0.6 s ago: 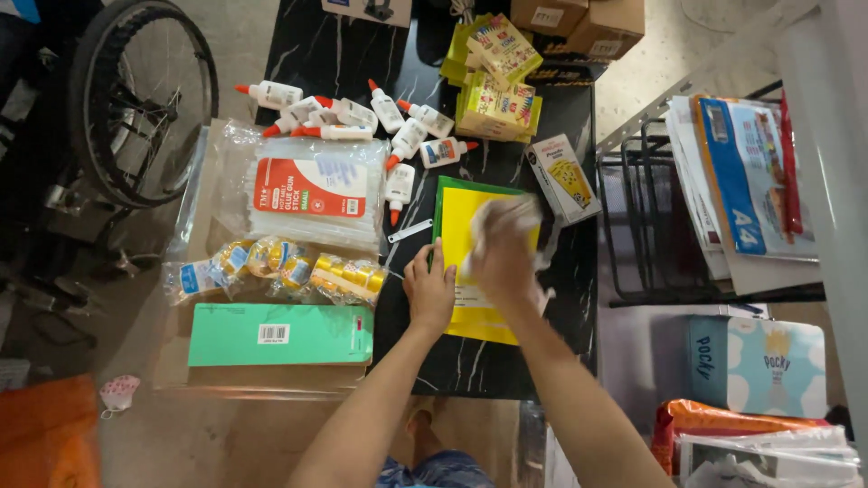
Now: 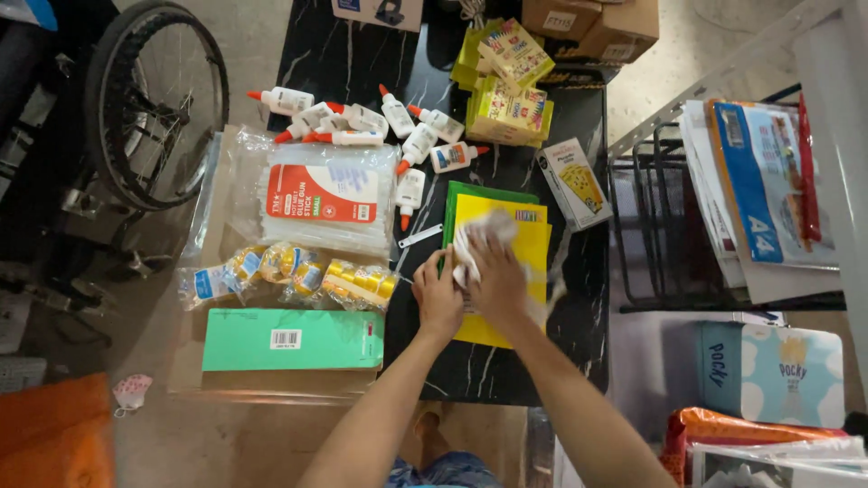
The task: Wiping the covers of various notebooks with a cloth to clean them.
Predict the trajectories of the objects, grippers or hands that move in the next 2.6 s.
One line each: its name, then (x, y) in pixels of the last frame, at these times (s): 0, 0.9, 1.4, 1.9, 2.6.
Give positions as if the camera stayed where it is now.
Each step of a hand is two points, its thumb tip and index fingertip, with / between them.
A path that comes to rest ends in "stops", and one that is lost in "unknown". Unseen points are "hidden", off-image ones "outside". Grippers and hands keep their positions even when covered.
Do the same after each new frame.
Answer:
white cleaning cloth: (486, 244) (539, 219) (538, 265) (537, 297) (512, 247)
right hand: (471, 271)/(468, 240) (526, 226)/(542, 200) (512, 274)/(532, 253) (496, 305)/(525, 282) (485, 267)/(492, 238)

